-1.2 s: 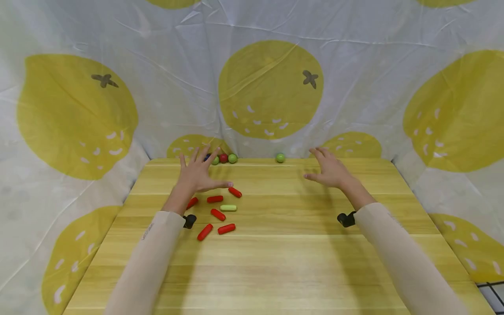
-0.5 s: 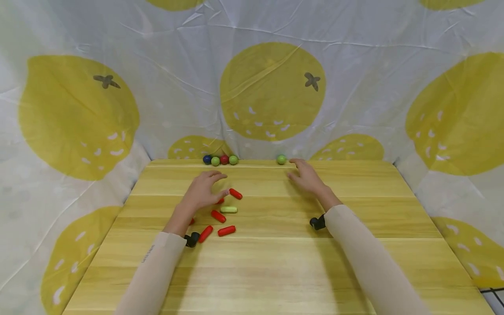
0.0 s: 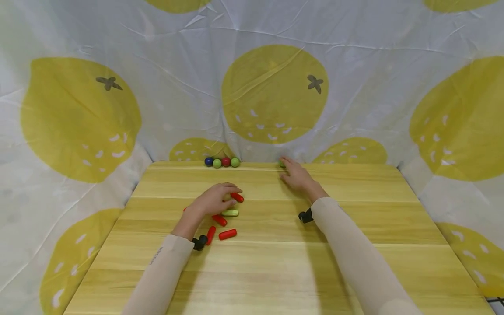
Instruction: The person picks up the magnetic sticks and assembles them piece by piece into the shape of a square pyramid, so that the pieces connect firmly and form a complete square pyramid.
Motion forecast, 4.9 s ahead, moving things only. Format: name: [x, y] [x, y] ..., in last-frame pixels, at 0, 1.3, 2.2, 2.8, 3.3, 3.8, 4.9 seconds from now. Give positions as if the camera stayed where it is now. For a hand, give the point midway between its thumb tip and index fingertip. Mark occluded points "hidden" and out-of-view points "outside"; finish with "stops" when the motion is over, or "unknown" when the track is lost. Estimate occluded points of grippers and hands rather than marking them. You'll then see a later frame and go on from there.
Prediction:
green magnetic ball: [282, 163] [294, 188] [289, 206] [280, 212] [283, 213] stops
red magnetic stick: [237, 197] [235, 196] [257, 207] [268, 213] stops
left hand: [233, 198] [230, 197] [251, 209] [262, 214] [265, 215] [267, 216] [235, 159]
right hand: [275, 166] [286, 188] [282, 207] [273, 213] [269, 216] stops

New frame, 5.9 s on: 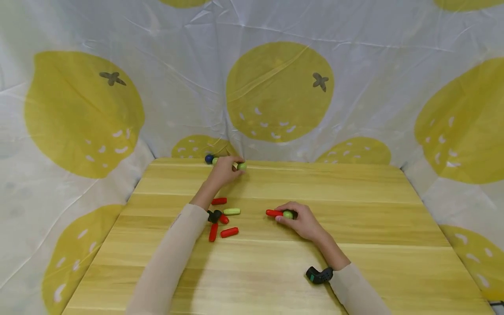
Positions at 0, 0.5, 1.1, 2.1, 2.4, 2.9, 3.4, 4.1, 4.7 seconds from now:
green magnetic ball: [287, 214] [287, 215] [288, 214] [292, 239] [292, 241] [283, 244] stops
red magnetic stick: [274, 213] [274, 213] [275, 214] [282, 230] [284, 231] [281, 230] stops
green magnetic ball: [242, 165] [251, 202] [261, 215] [271, 216] [274, 216] [278, 215] stops
light green magnetic stick: [232, 211] [232, 211] [232, 211] [232, 211] [232, 211] [232, 211] [233, 210] [251, 209] [267, 213]
left hand: [240, 167] [248, 203] [258, 218] [266, 217] [261, 214] [234, 204] [233, 213] [251, 210] [263, 215]

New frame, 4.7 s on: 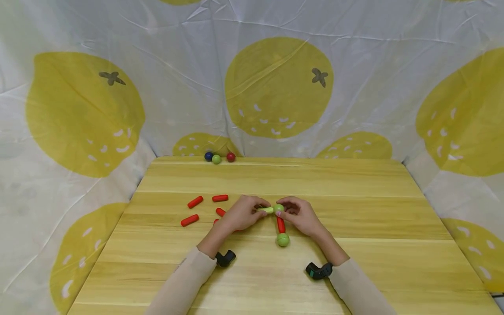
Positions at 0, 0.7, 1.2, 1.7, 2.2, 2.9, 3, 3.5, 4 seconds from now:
red magnetic ball: [231, 157] [231, 157] [231, 157] [231, 157] [231, 157] [232, 165] [234, 168] [240, 188] [253, 210]
left hand: [264, 211] [265, 213] [265, 214] [234, 179] [226, 159] [230, 166] [232, 168] [237, 189] [251, 213]

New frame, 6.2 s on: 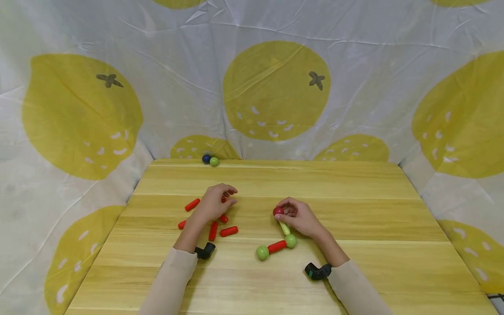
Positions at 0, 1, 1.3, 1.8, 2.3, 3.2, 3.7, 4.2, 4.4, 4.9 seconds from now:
green magnetic ball: [262, 253] [261, 250] [255, 244] stops
red magnetic stick: hidden [232, 201] [247, 206] [262, 213] [265, 213] stops
green magnetic ball: [214, 162] [214, 162] [214, 162] [214, 162] [214, 162] [214, 162] [214, 162] [216, 167] [218, 170] [229, 183]
left hand: [232, 198] [230, 202] [243, 208] [259, 214] [261, 214] [237, 186] [209, 164] [212, 168] [215, 171] [226, 186]

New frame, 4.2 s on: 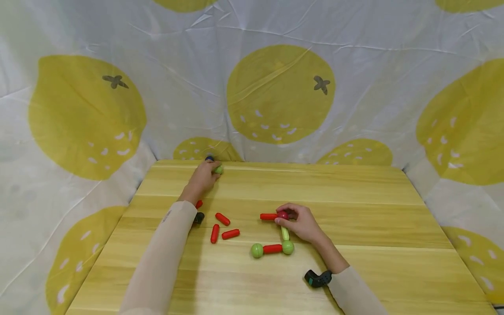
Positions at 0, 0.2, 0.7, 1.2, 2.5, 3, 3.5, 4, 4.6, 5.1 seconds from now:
green magnetic ball: [219, 169] [220, 172] [232, 186] [246, 207] [260, 220] [261, 219] stops
red magnetic stick: [222, 219] [222, 219] [222, 219] [222, 219] [222, 219] [222, 219] [222, 219] [229, 215] [251, 224] [254, 227]
left hand: [215, 170] [218, 173] [229, 188] [242, 210] [257, 223] [239, 219] [224, 220] [227, 217] [248, 223] [252, 226]

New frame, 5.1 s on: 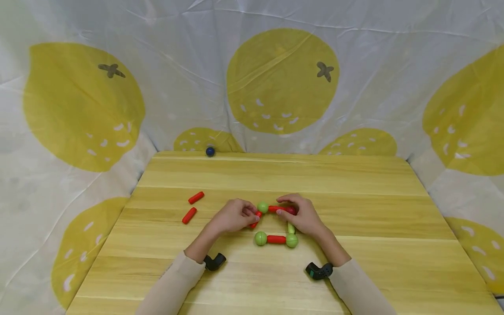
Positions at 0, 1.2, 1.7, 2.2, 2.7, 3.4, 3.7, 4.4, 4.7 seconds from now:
green magnetic ball: [261, 238] [258, 237] [257, 235] [261, 230] stops
red magnetic stick: [276, 239] [273, 239] [272, 236] [276, 229] stops
green magnetic ball: [291, 241] [286, 239] [288, 235] [290, 226] stops
light green magnetic stick: [291, 227] [290, 219] [288, 223] [287, 213] stops
red magnetic ball: [291, 211] [290, 211] [287, 205] [285, 200] stops
red magnetic stick: [232, 226] [232, 226] [232, 226] [232, 226] [232, 226] [232, 226] [234, 225] [240, 221] [251, 217]
left hand: [253, 218] [254, 219] [255, 218] [254, 215] [255, 211] [237, 205] [232, 224] [237, 224] [247, 220]
right hand: [272, 208] [261, 243] [269, 231] [283, 218] stops

